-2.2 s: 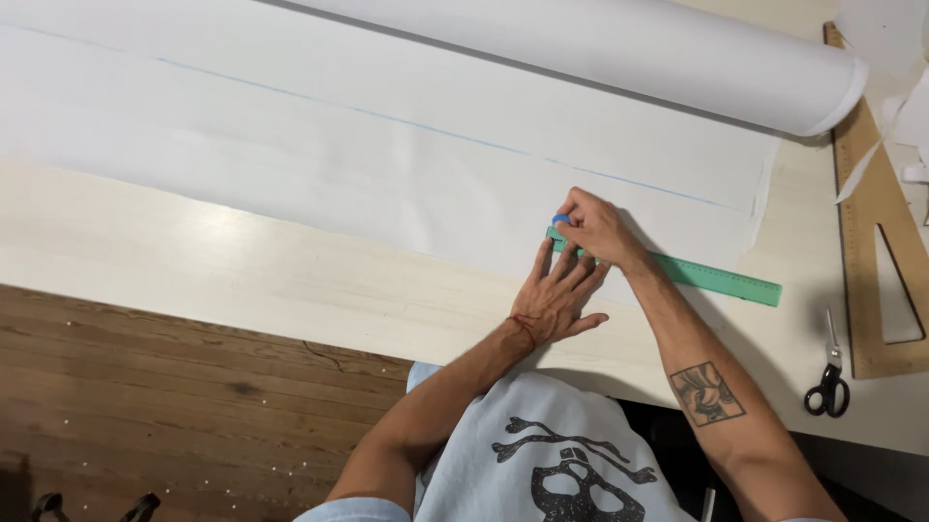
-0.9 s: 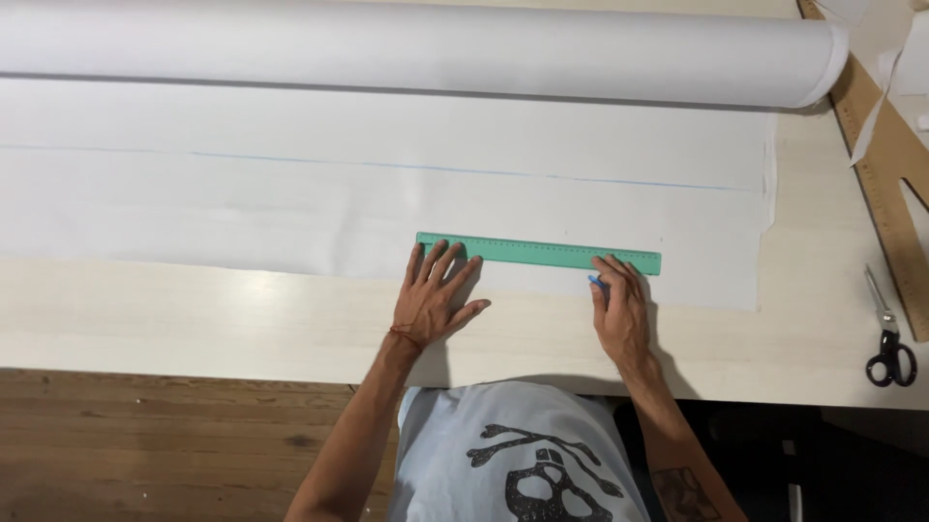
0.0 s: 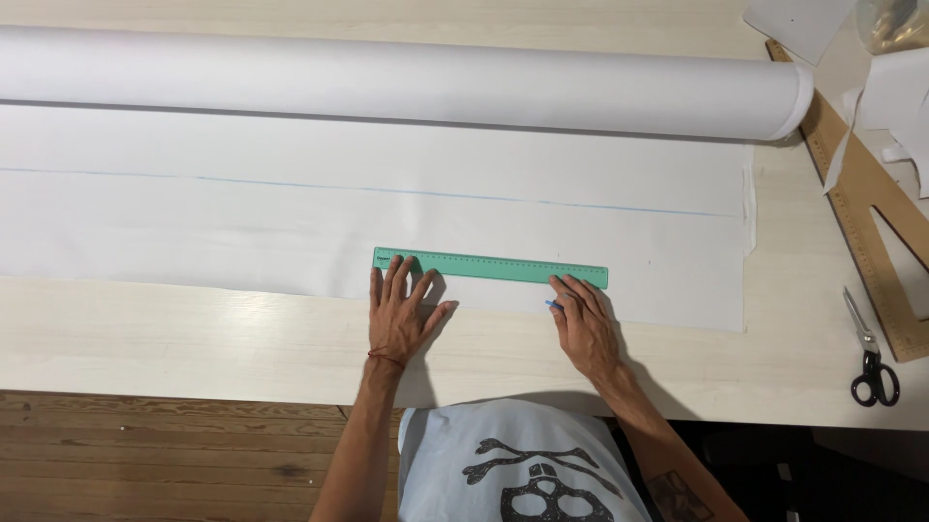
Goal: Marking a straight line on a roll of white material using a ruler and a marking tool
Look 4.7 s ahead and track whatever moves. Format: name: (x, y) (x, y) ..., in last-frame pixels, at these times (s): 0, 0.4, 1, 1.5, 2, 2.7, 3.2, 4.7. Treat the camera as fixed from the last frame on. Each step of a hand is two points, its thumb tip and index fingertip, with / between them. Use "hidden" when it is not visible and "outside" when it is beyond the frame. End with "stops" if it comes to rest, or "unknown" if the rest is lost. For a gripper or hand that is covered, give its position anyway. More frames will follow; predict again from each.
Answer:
green plastic ruler: (491, 267) (492, 267) (488, 265) (485, 265) (478, 264) (475, 263) (470, 262) (465, 263)
blue tailor's chalk: (553, 304) (556, 302) (554, 301) (487, 246) (473, 247) (475, 246) (471, 203) (386, 240)
left hand: (453, 303)/(433, 270) (452, 308)/(435, 272) (450, 307)/(434, 271) (445, 316)/(432, 271) (442, 323)/(431, 273) (440, 330)/(431, 273) stops
right hand: (548, 308)/(556, 302) (550, 305)/(556, 299) (548, 303)/(555, 296) (486, 249)/(491, 241) (473, 252)/(474, 244) (471, 250)/(475, 240) (473, 203)/(478, 193) (380, 247)/(387, 234)

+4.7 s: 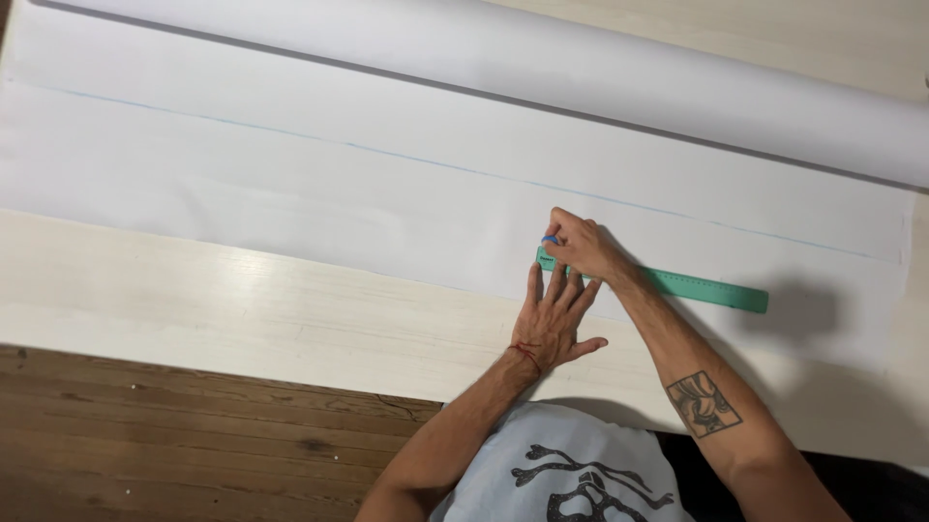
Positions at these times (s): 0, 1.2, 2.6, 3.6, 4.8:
green plastic ruler: (652, 280) (541, 268) (477, 240) (471, 239) (458, 238)
blue tailor's chalk: (550, 241) (615, 319) (546, 292) (494, 227) (460, 217)
left hand: (607, 346)/(599, 281) (491, 315)/(484, 268) (427, 293)/(418, 239) (425, 292)/(414, 239) (421, 295)/(409, 239)
right hand: (545, 248)/(550, 235) (611, 321)/(613, 315) (540, 294)/(548, 289) (492, 229)/(493, 217) (454, 222)/(459, 212)

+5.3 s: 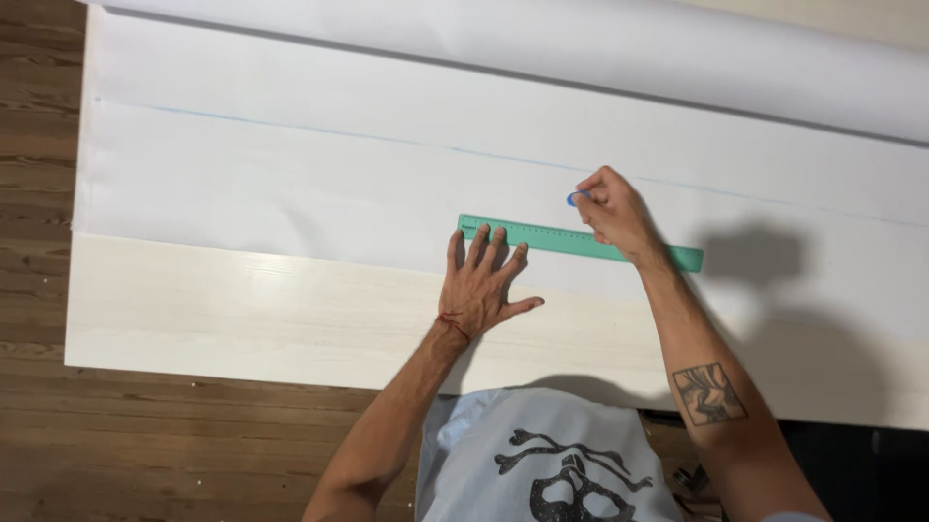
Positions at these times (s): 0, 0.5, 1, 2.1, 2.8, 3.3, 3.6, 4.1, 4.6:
blue tailor's chalk: (575, 199) (576, 199) (575, 210) (570, 221) (572, 215) (489, 206) (473, 207) (475, 205) (558, 163)
right hand: (577, 199)/(579, 188) (578, 199)/(574, 192) (573, 221)/(578, 213) (571, 230)/(571, 220) (572, 221)/(572, 212) (486, 216)/(487, 204) (472, 216)/(474, 204) (472, 215)/(473, 204) (560, 164)/(567, 156)

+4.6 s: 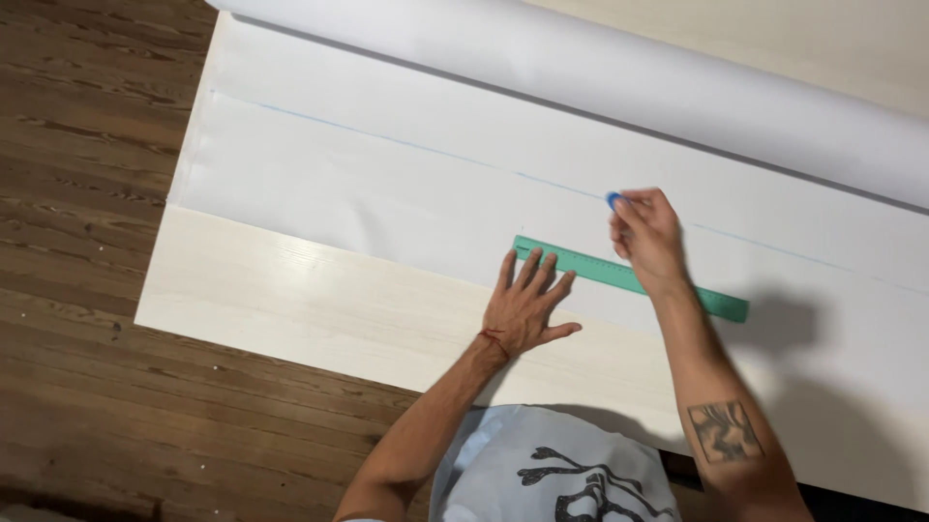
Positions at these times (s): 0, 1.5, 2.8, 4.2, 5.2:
green plastic ruler: (630, 278) (467, 233) (449, 224) (434, 218) (427, 220)
blue tailor's chalk: (614, 200) (532, 272) (514, 263) (438, 203) (385, 174)
left hand: (584, 328)/(573, 274) (418, 283)/(409, 228) (403, 268)/(392, 218) (395, 261)/(389, 214) (390, 264)/(385, 216)
right hand: (616, 201)/(623, 194) (526, 272)/(531, 264) (508, 266)/(513, 256) (435, 208)/(439, 199) (383, 177)/(392, 168)

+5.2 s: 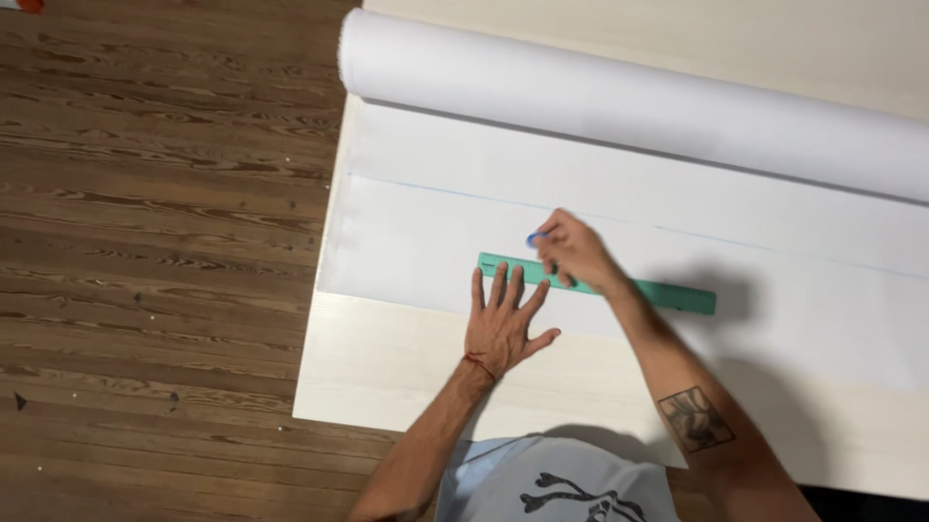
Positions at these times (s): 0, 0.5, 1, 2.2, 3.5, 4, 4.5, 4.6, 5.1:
green plastic ruler: (597, 284) (595, 285) (595, 285) (456, 260) (416, 248) (413, 247) (410, 247) stops
blue tailor's chalk: (536, 239) (494, 245) (497, 242) (530, 296) (489, 292) (488, 294) (483, 285) (469, 265) (394, 230)
left hand: (562, 331)/(548, 283) (560, 334)/(546, 286) (559, 331)/(545, 284) (410, 305)/(403, 262) (399, 288)/(396, 256) (400, 289)/(395, 255) stops
right hand: (538, 243)/(540, 232) (490, 251)/(493, 240) (487, 250)/(492, 241) (520, 296)/(529, 295) (481, 291)/(489, 287) (479, 293)/(488, 290) (475, 286)/(485, 284) (461, 268)/(472, 263) (394, 228)/(398, 222)

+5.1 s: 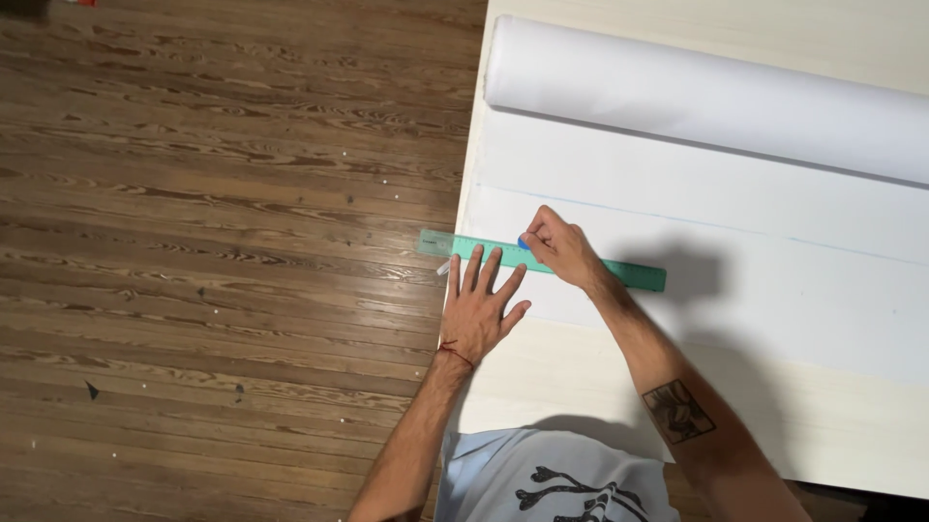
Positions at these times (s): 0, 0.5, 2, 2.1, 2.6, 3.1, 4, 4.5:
green plastic ruler: (541, 261) (540, 261) (518, 301) (513, 309) (509, 302) (499, 306) stops
blue tailor's chalk: (525, 242) (524, 243) (474, 349) (481, 361) (474, 361) (532, 341) (542, 220) (539, 188)
left hand: (533, 302)/(524, 268) (531, 302)/(523, 269) (511, 304)/(513, 264) (507, 309)/(508, 272) (514, 288)/(516, 245) (506, 308)/(515, 240) stops
right hand: (526, 240)/(530, 234) (524, 242)/(530, 237) (475, 343)/(474, 335) (481, 359)/(481, 352) (473, 362)/(474, 357) (538, 341)/(540, 335) (546, 218)/(553, 211) (538, 185)/(543, 181)

